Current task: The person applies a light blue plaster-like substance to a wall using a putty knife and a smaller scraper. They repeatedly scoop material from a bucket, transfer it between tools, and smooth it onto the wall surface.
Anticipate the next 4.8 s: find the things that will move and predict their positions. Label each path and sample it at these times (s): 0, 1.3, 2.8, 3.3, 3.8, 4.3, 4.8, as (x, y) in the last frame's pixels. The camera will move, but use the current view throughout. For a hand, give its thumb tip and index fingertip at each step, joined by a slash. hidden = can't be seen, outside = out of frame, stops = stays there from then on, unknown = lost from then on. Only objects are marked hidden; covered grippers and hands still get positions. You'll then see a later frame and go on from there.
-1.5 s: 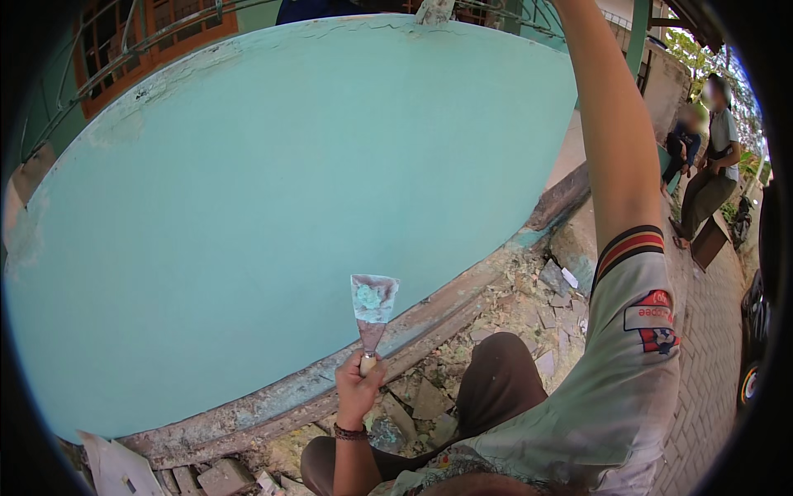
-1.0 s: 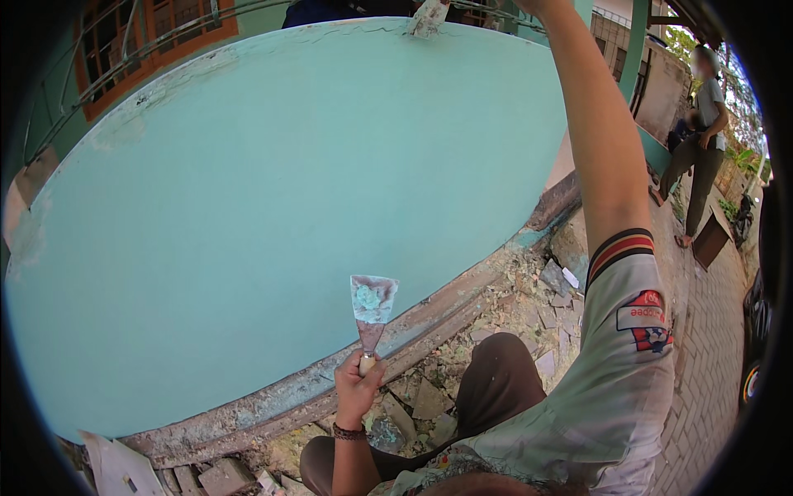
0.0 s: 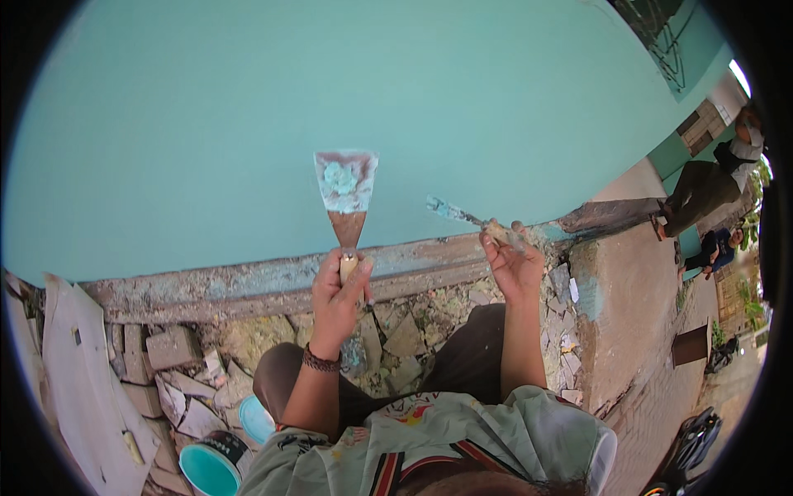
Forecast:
wide putty knife with cream handle: (347, 221) (172, 371) (205, 475) (208, 485) outside (221, 481) (219, 478)
narrow scraper with worn wooden handle: (480, 223) (316, 235) (211, 413) (221, 435) (174, 450) (183, 463) (188, 466)
black bucket with turquoise interior: (213, 466) (213, 466) (212, 443) (210, 446) (212, 469) (212, 482) (212, 482)
left hand: (367, 262)/(364, 261) (202, 376)/(206, 380) (224, 461)/(220, 464) (224, 467)/(220, 472) (240, 485)/(248, 491) (242, 471)/(247, 477) (245, 470)/(249, 477)
right hand: (515, 238)/(520, 231) (337, 235)/(327, 232) (213, 408)/(210, 402) (222, 427)/(220, 423) (176, 441)/(169, 437) (190, 452)/(178, 454) (194, 451)/(181, 457)

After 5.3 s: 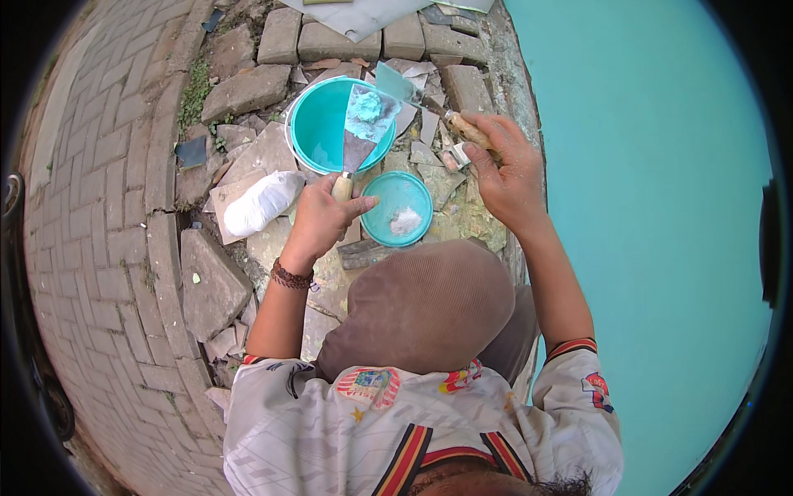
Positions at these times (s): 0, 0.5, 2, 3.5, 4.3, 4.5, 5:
wide putty knife with cream handle: (357, 146) (261, 116) (253, 127) (607, 235) (606, 342) (602, 350) (597, 345)
narrow scraper with worn wooden handle: (441, 112) (414, 127) (414, 119) (638, 284) (605, 379) (591, 382) (604, 385)
left hand: (374, 198)/(356, 196) (303, 144)/(289, 150) (295, 155)/(278, 161) (588, 259)/(577, 243) (597, 348)/(581, 343) (593, 355)/(580, 350) (587, 350)/(573, 345)
right hand: (465, 147)/(461, 119) (443, 141)/(432, 133) (440, 134)/(428, 120) (626, 314)/(643, 300) (591, 398)/(601, 392) (581, 403)/(585, 395) (587, 405)/(602, 401)

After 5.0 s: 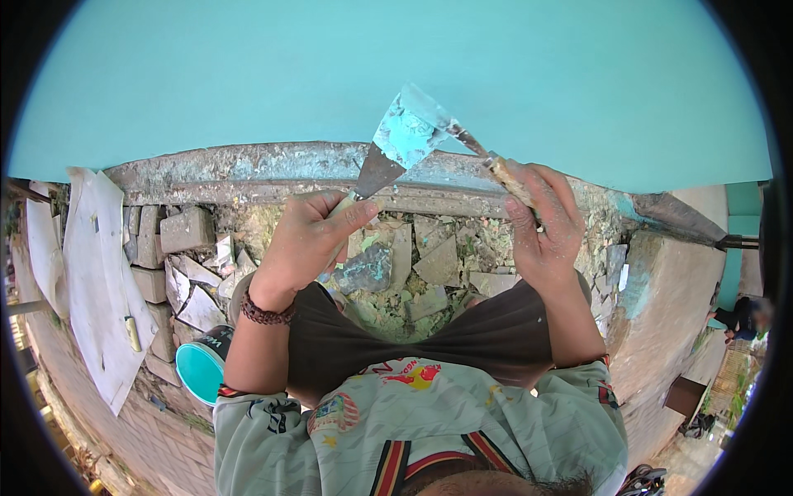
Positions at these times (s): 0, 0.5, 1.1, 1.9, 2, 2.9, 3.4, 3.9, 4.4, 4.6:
wide putty knife with cream handle: (382, 165) (375, 165) (378, 167) (369, 171) (369, 171) (364, 161) (377, 171) (380, 172) (377, 169) (383, 172)
narrow scraper with worn wooden handle: (477, 149) (463, 150) (478, 143) (484, 144) (488, 142) (448, 168) (477, 154) (462, 161) (503, 142) (489, 146)
left hand: (371, 205)/(358, 233) (368, 206)/(351, 234) (367, 207)/(356, 230) (361, 211)/(349, 234) (359, 211)/(348, 233) (365, 211)/(349, 214) (374, 214)/(362, 226) (376, 211)/(364, 233) stops
right hand: (509, 195)/(511, 164) (502, 188)/(501, 159) (509, 186)/(510, 154) (515, 179)/(511, 156) (517, 177)/(517, 150) (475, 194)/(469, 176) (515, 191)/(512, 161) (510, 202)/(501, 168) (535, 166)/(535, 148) (522, 167)/(516, 154)

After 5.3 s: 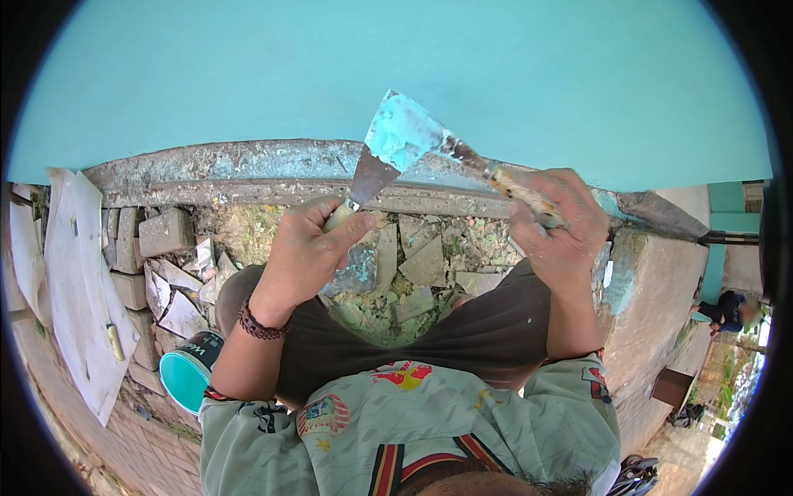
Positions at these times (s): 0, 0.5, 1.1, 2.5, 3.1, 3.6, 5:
wide putty knife with cream handle: (374, 170) (372, 170) (366, 172) (396, 197) (408, 201) (420, 212) (372, 162)
narrow scraper with worn wooden handle: (477, 162) (478, 162) (485, 153) (492, 177) (522, 181) (536, 186) (513, 138)
left hand: (369, 216)/(354, 237) (366, 215)/(357, 235) (363, 214)/(351, 234) (387, 240)/(367, 256) (397, 248)/(376, 264) (405, 256)/(384, 270) (373, 216)/(368, 228)
right hand: (520, 203)/(524, 172) (522, 201)/(527, 171) (518, 188)/(520, 162) (530, 197)/(555, 169) (565, 210)/(591, 193) (582, 221)/(612, 202) (570, 181)/(599, 169)

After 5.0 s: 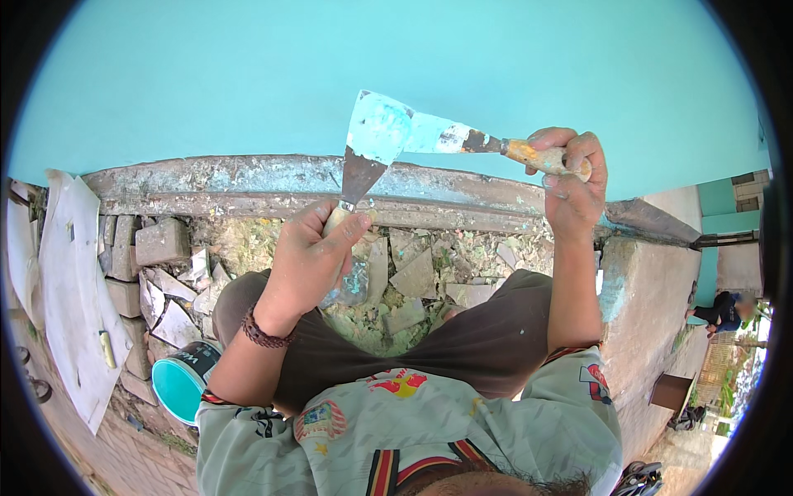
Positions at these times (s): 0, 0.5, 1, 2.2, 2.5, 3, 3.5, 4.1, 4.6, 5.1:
wide putty knife with cream handle: (363, 169) (359, 159) (375, 167) (360, 162) (363, 160) (375, 169) (382, 168) (418, 169) (407, 172) (390, 171)
narrow scraper with worn wooden handle: (493, 145) (454, 155) (481, 144) (436, 166) (447, 159) (451, 163) (466, 156) (531, 141) (739, 153) hidden
left hand: (363, 219)/(359, 231) (362, 211)/(351, 211) (373, 215)/(364, 224) (366, 211)/(355, 221) (367, 209)/(356, 218) (379, 218)/(370, 233) (389, 216)/(377, 231) (414, 221)/(404, 226) (396, 214)/(386, 219) (379, 214)/(369, 219)
right hand: (549, 182)/(575, 168) (484, 174)/(482, 161) (505, 170)/(508, 147) (459, 184)/(446, 171) (470, 177)/(457, 167) (474, 182)/(456, 166) (497, 173)/(478, 163) (565, 173)/(532, 159) (748, 189)/(738, 172) unknown

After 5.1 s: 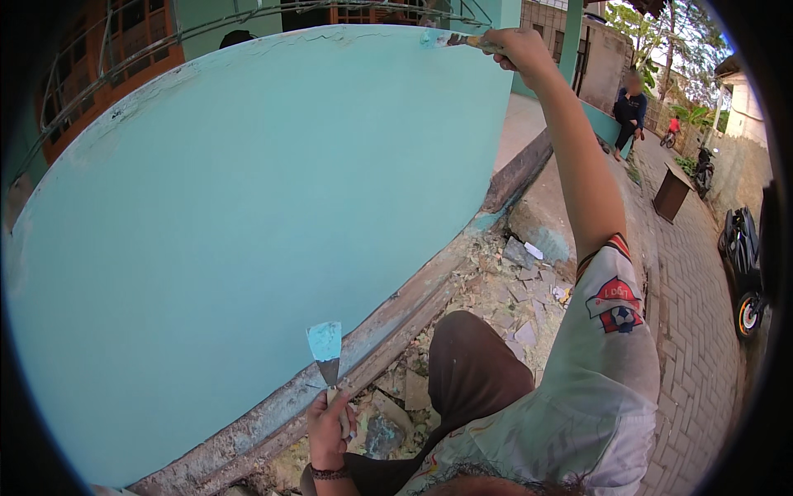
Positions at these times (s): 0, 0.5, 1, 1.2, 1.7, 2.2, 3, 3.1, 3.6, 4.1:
wide putty knife with cream handle: (328, 367) (325, 366) (319, 379) (317, 385) (311, 389) (311, 391) (316, 391) (318, 389) (325, 386) (315, 389)
narrow scraper with worn wooden handle: (463, 40) (435, 29) (403, 23) (387, 23) (445, 30) (406, 21) (433, 14) (432, 20) (411, 2) (430, 15)
left hand: (344, 391)/(343, 397) (341, 392)/(341, 394) (339, 405)/(338, 407) (336, 411)/(336, 414) (331, 415)/(332, 419) (331, 417)/(331, 420) (335, 417)/(337, 421) (337, 415)/(338, 419) (344, 412)/(345, 416) (336, 414)/(338, 421)
right hand: (483, 35)/(487, 46) (452, 25)/(462, 36) (414, 5)/(429, 23) outside/(403, 19) (464, 22)/(470, 35) outside/(423, 14) outside/(452, 5) outside/(450, 12) outside (441, 1)/(448, 11)

